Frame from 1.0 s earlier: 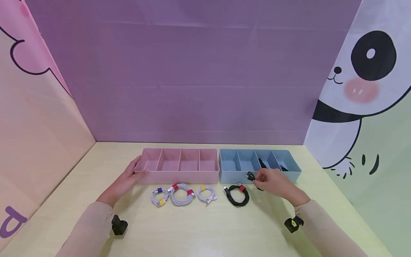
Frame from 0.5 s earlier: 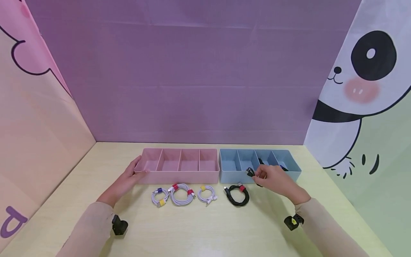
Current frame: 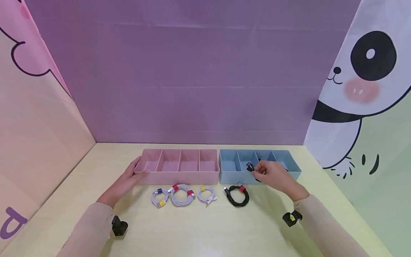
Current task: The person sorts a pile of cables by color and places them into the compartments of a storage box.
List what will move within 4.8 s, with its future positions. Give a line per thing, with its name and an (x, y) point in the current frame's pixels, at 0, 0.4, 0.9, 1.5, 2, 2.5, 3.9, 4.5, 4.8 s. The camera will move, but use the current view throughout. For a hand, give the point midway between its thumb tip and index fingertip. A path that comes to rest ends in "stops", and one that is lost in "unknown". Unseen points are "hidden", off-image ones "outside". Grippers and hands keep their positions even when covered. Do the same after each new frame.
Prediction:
small black cable with yellow tie: (253, 171) (253, 167) (254, 163) (252, 160) (250, 158) (251, 158) (251, 167) stops
right hand: (247, 173) (246, 170) (247, 165) (245, 162) (244, 160) (244, 159) (244, 161) (244, 167) (243, 170)

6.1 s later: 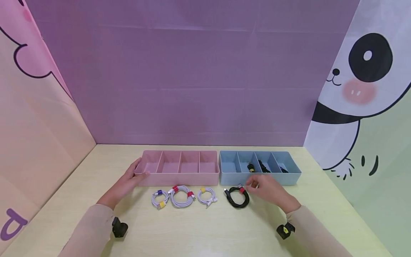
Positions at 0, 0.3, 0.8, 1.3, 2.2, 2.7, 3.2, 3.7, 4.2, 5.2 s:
black coiled cable with red tie: (238, 197) (238, 197) (238, 198) (238, 198) (239, 197) (239, 196) (239, 191) (239, 188) (239, 182) (239, 171)
right hand: (240, 186) (238, 189) (237, 193) (238, 193) (238, 191) (237, 189) (238, 184) (237, 180) (238, 176) (239, 166)

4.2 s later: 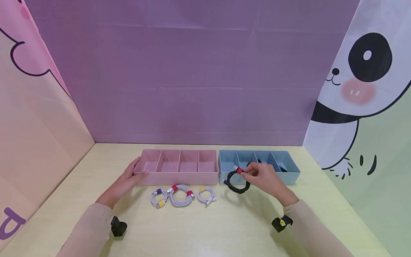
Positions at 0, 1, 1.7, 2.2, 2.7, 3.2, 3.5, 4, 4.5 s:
black coiled cable with red tie: (238, 181) (237, 170) (236, 165) (236, 162) (235, 161) (234, 161) (233, 161) (229, 166) (229, 166)
right hand: (237, 175) (238, 166) (238, 161) (237, 158) (236, 156) (234, 157) stops

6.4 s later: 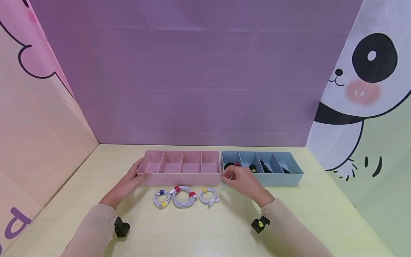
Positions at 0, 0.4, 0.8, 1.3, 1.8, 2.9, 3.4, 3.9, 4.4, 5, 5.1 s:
white coiled cable with yellow tie: (208, 196) (208, 196) (208, 196) (208, 196) (208, 197) (209, 201) (209, 200) (208, 194) (209, 186) (211, 176) (211, 175)
right hand: (216, 177) (213, 182) (211, 186) (207, 189) (205, 189) (207, 192) (207, 190) (206, 185) (208, 178) (209, 169) (210, 168)

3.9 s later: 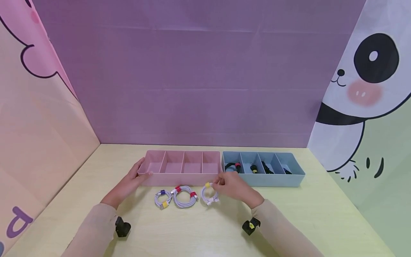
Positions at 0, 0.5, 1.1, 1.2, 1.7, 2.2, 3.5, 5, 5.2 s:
white coiled cable with yellow tie: (209, 194) (210, 187) (212, 176) (212, 175) (213, 168) (214, 164) (212, 162) (210, 167) (210, 167)
right hand: (207, 185) (209, 178) (210, 169) (211, 168) (212, 162) (213, 159) (211, 156) (204, 163) (204, 165)

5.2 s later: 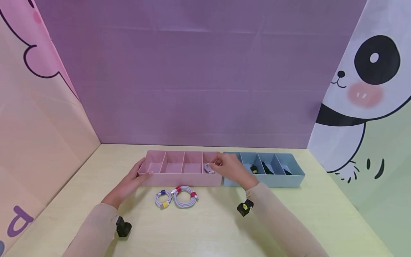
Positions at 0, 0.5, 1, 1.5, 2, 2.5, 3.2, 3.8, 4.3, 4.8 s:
right hand: (204, 165) (202, 169) (196, 175) (190, 180) (185, 187) (184, 190) (187, 194) (187, 194) (186, 192) (185, 191)

